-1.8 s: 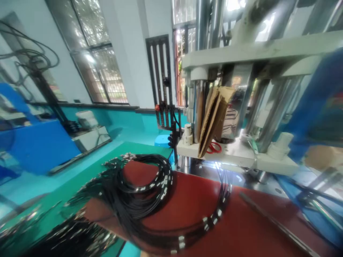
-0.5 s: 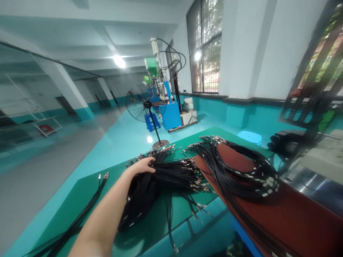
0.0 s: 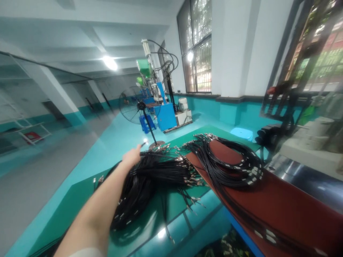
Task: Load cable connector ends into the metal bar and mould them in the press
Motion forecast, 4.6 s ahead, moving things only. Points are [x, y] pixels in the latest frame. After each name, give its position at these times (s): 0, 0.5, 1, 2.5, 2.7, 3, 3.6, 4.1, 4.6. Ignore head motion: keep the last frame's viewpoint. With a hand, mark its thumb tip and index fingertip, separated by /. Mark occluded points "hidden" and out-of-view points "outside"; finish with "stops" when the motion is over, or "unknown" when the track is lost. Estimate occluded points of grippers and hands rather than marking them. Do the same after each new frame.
bunch of black cables with metal connectors: [131, 158] [228, 170] outside outside outside outside outside outside outside
left hand: [138, 155]/[140, 148] [211, 175]/[228, 171] outside unknown

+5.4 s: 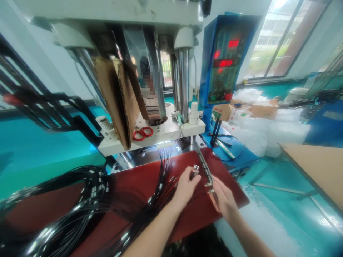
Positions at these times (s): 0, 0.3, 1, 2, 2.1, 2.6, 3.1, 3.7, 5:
bunch of black cables with metal connectors: [173, 204] [173, 203] [177, 202] [175, 203] [175, 204] [177, 205] [178, 205] [178, 203] [179, 201]
left hand: [202, 177]/[199, 177] [205, 180]/[199, 178] [204, 180]/[204, 185] [204, 180]/[203, 185] [203, 177]/[201, 183] [200, 178]/[201, 183] [198, 172]/[196, 175] [197, 170]/[193, 174] [187, 159]/[186, 165]

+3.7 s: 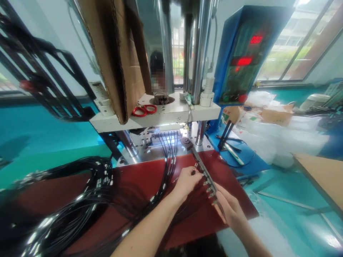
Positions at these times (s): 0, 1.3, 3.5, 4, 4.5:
bunch of black cables with white labels: [163, 186] [163, 186] [170, 155] [169, 155] [170, 160]
left hand: [203, 174]/[199, 178] [194, 161]/[192, 167] [171, 149]/[173, 150] stops

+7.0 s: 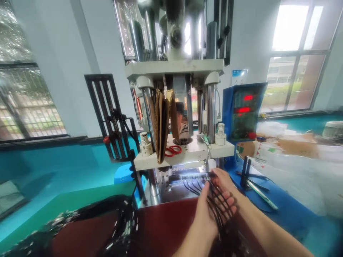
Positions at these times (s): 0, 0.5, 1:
bunch of black cables with white labels: [216, 208] [248, 237] outside
slotted metal bar: [195, 176] [222, 177] hidden
left hand: [207, 182]/[221, 190] [255, 220]/[260, 220] [239, 232]/[241, 236]
right hand: [212, 169]/[211, 172] [254, 177]/[251, 179] unknown

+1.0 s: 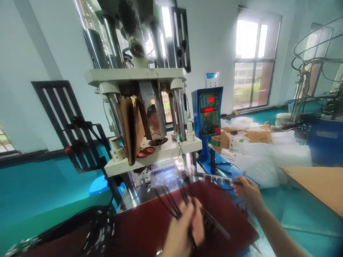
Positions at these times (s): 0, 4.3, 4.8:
bunch of black cables with white labels: [189, 225] [98, 217] [98, 217]
left hand: [193, 205]/[197, 209] [149, 195]/[150, 193] [153, 194]/[154, 193]

